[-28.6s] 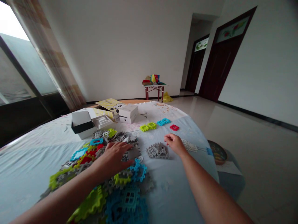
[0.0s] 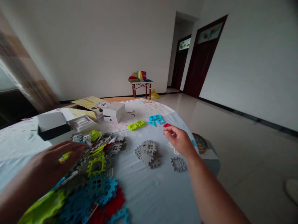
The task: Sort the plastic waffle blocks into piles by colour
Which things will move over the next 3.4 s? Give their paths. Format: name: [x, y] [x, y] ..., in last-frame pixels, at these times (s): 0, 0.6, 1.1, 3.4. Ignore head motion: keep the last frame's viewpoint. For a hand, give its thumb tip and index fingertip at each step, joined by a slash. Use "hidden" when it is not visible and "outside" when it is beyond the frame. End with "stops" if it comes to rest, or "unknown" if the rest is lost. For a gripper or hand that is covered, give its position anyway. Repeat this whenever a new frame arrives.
grey square frame block: [178, 164] [163, 157] hidden hidden
small white lattice piece: [111, 141] [111, 141] [114, 139] [175, 154]
right hand: [166, 134]/[163, 133] [163, 167]/[158, 151] [150, 136]/[149, 133] [181, 121]/[178, 118]

